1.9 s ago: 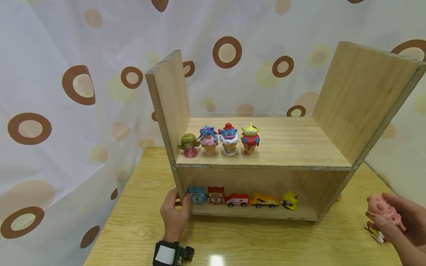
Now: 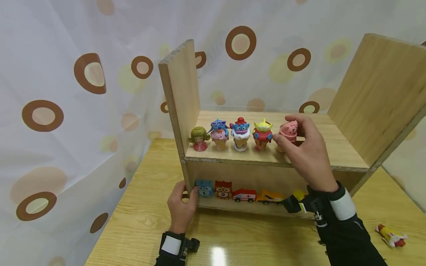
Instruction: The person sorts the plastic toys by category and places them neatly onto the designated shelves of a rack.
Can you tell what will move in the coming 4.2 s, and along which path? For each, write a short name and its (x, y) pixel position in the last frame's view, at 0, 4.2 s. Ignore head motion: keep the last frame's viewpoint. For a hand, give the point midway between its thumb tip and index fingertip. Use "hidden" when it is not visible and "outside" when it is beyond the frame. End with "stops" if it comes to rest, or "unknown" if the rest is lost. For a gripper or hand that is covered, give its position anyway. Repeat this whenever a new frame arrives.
right hand: (282, 126) (349, 127)

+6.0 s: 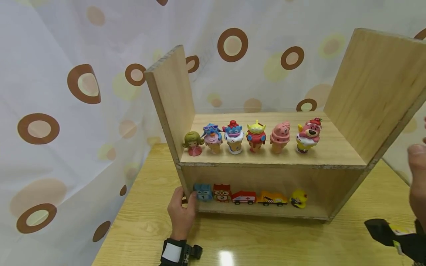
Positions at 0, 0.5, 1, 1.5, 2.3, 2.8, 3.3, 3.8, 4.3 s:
white and yellow ice cream toy with red topping: hidden (395, 232) (395, 232) (396, 231) (407, 228) (405, 201) (401, 152) (351, 139) (340, 137)

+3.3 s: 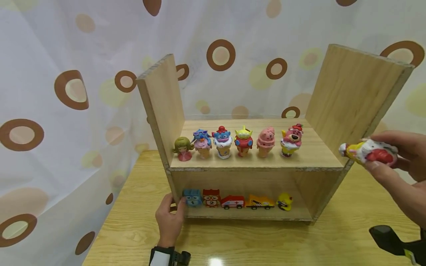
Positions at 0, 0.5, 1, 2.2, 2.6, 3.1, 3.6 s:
white and yellow ice cream toy with red topping: (370, 153) (328, 143) (320, 141) (314, 140) stops
right hand: (366, 145) (326, 136) (317, 136) (318, 134) (345, 162) (291, 209) unknown

